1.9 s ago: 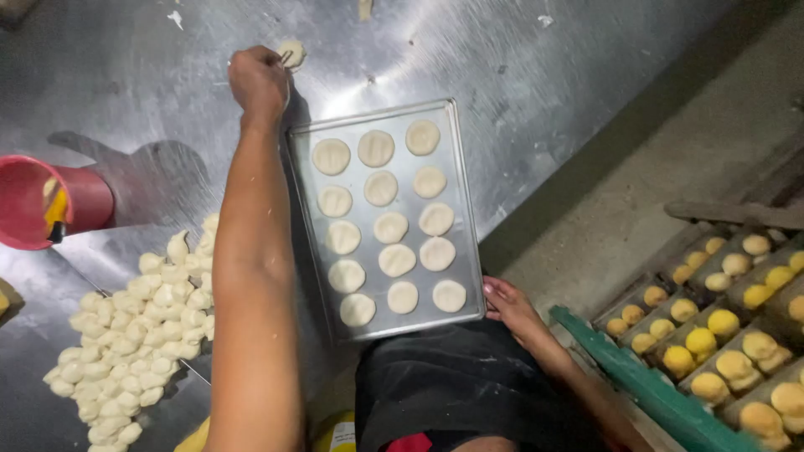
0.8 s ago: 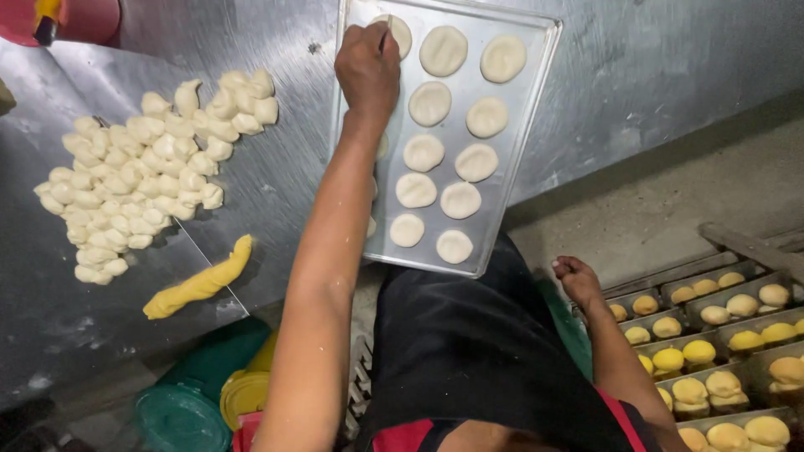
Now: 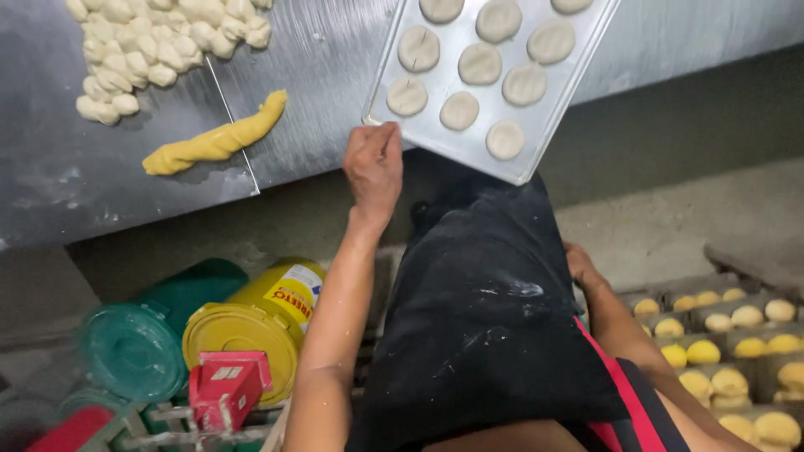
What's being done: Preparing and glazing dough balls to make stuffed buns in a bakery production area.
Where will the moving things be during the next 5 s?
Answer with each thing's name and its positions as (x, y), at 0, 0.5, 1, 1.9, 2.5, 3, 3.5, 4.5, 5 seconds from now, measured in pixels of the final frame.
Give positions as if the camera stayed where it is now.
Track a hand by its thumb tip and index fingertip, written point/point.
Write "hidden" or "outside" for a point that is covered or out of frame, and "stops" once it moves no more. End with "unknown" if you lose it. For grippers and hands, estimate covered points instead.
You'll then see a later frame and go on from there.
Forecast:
small metal scoring blade: (413, 101) (430, 96) (447, 92) hidden hidden (383, 118) (383, 115) hidden outside
left hand: (394, 134)/(392, 127) (495, 1)/(490, 3) (460, 95)/(457, 91) unknown
right hand: (545, 259)/(544, 247) (580, 213)/(579, 211) (583, 243)/(582, 245) (609, 262)/(608, 262) (563, 211)/(563, 210) (591, 238)/(590, 239) (581, 227)/(582, 230) outside outside

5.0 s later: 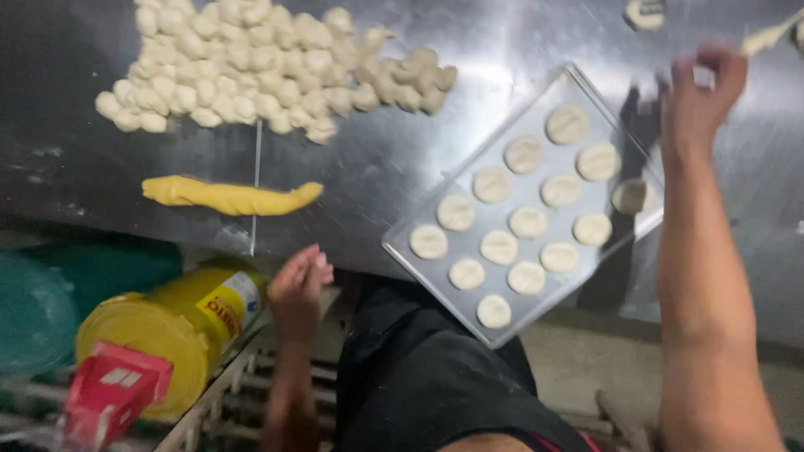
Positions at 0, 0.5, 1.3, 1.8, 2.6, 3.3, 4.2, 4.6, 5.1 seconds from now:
red plastic dipper: hidden outside (277, 129) (261, 170) (281, 177) (167, 195) (140, 213) (146, 220) (131, 212)
yellow-handled pastry brush: hidden outside (392, 120) (434, 142) (470, 137) (460, 165) (404, 298) (548, 174) (618, 108)
left hand: (317, 263)/(315, 252) outside (291, 152)/(289, 148) (299, 188)/(290, 191) (331, 198)/(324, 202) (243, 210)/(236, 211) (184, 239)/(179, 241) (190, 247)/(184, 248) (177, 240)/(171, 241)
right hand: (670, 80)/(692, 64) (574, 301)/(579, 300) (313, 172)/(296, 145) (322, 165)/(336, 153) (347, 160)/(358, 149) (391, 171)/(398, 172) (395, 295)/(383, 286) (500, 183)/(497, 190) (539, 135)/(544, 135)

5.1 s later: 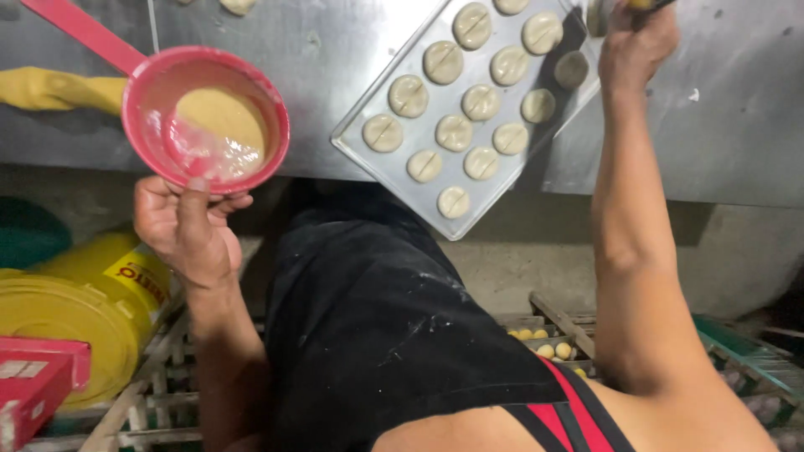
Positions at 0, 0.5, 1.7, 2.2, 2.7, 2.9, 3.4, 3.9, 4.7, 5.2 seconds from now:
metal tray of dough rounds: (477, 95) (477, 95) (477, 95) (477, 95) (477, 95) (566, 158) (723, 238) outside hidden hidden
red plastic dipper: (206, 122) (161, 130) outside outside outside stops
yellow-handled pastry brush: (628, 8) outside (700, 147) (601, 212) (544, 250) (527, 261) (525, 298) (605, 281) (609, 143) outside
left hand: (193, 177)/(181, 179) (164, 195)/(153, 198) outside outside (421, 117)/(400, 115) (423, 160)/(400, 155) (448, 191)/(423, 188) (595, 200)/(583, 175) (370, 175)/(371, 174) (218, 151)/(225, 149)
right hand: (586, 32)/(590, 32) outside/(566, 0) (723, 132)/(730, 124) unknown

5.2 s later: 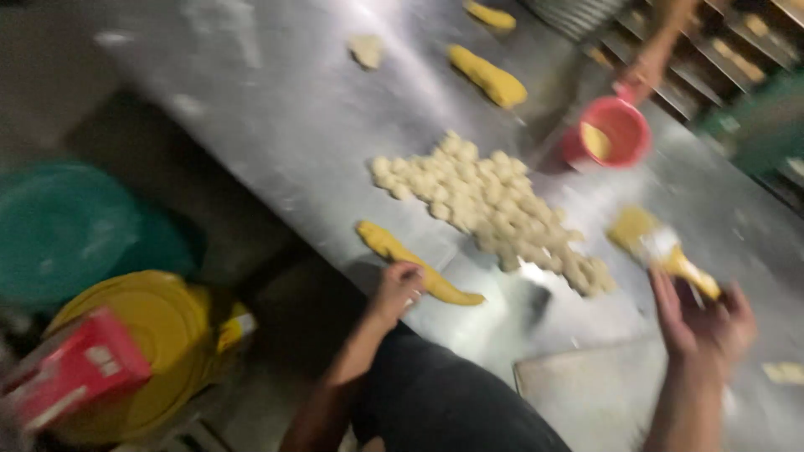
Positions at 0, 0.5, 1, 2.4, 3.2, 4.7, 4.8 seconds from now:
yellow-handled pastry brush: (661, 251) (631, 117) hidden hidden hidden hidden hidden
long yellow dough rope: (417, 267) (417, 267) (417, 267) (427, 243) (446, 279) (464, 278) (475, 267)
left hand: (424, 271)/(426, 273) (439, 241)/(440, 241) (473, 243)/(470, 236) (412, 254)/(418, 221) (430, 315)/(449, 285) (467, 287)/(475, 276) (473, 270)/(476, 256)
right hand: (737, 286)/(710, 273) (719, 191)/(694, 184) (575, 381)/(583, 378) (444, 293)/(471, 264) (451, 321)/(474, 300) (532, 333)/(536, 315) (543, 321)/(545, 306)

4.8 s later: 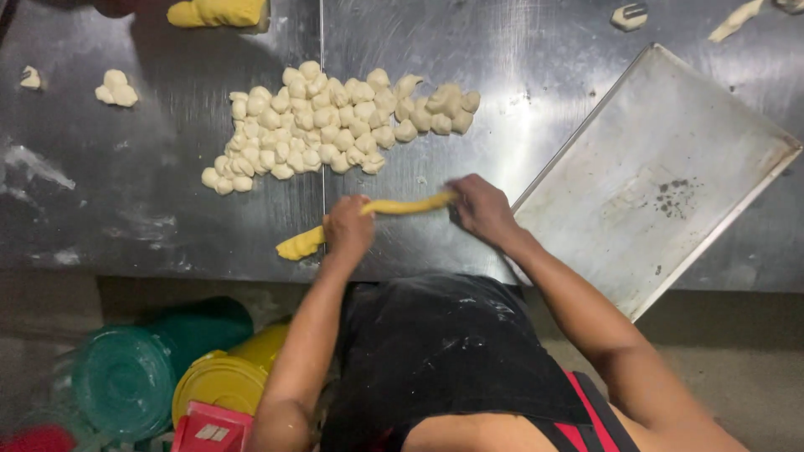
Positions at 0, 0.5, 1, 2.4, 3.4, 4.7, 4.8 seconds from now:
long yellow dough rope: (372, 208) (369, 194) (371, 193) (378, 190) stops
white dough ball: hidden (312, 105) (301, 230) (386, 192) (367, 215) (459, 200) (463, 217)
left hand: (372, 212)/(367, 198) (319, 110)/(313, 104) (295, 232)/(284, 222) (380, 203)/(387, 185) (367, 223)/(360, 206) (457, 208)/(462, 195) (455, 212)/(461, 203)
right hand: (457, 205)/(449, 192) (452, 179)/(458, 162) (446, 178)/(450, 165) (440, 200)/(444, 183) (503, 166)/(512, 155) (469, 206)/(464, 196) (468, 222)/(462, 210)

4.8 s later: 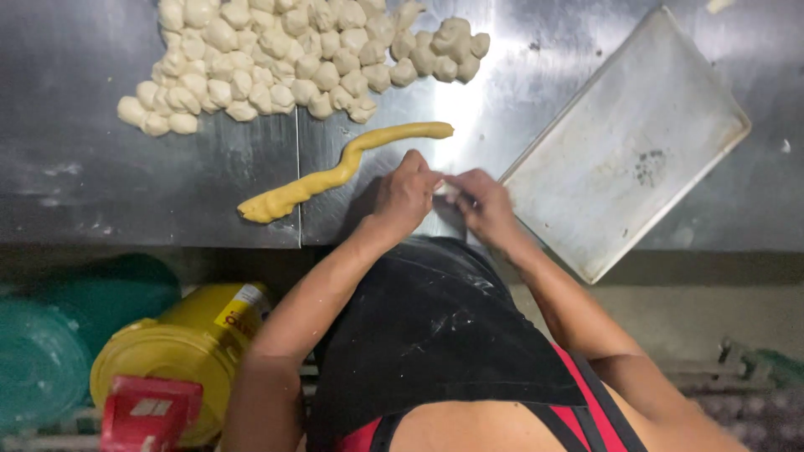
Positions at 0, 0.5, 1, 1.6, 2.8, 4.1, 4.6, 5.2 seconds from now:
long yellow dough rope: (347, 161) (347, 161) (347, 161) (347, 161) (347, 161) (378, 154) (364, 134) (398, 168)
white dough ball: (446, 188) (450, 203) (453, 179) (448, 194) (678, 106) (654, 81) stops
white dough ball: (361, 109) (387, 107) (364, 113) (288, 178) (483, 235) (289, 208) (288, 226) (362, 176)
left hand: (438, 183)/(446, 173) (390, 138)/(402, 121) (367, 130)/(357, 117) (304, 183)/(288, 159) (491, 235)/(489, 203) (297, 212)/(288, 194) (285, 233)/(276, 221) (367, 179)/(364, 168)
right hand: (451, 194)/(446, 181) (452, 202)/(447, 192) (454, 173)/(464, 170) (453, 195)/(464, 171) (660, 126)/(669, 121) (456, 138)/(464, 118) (466, 120)/(461, 109) (470, 166)/(477, 151)

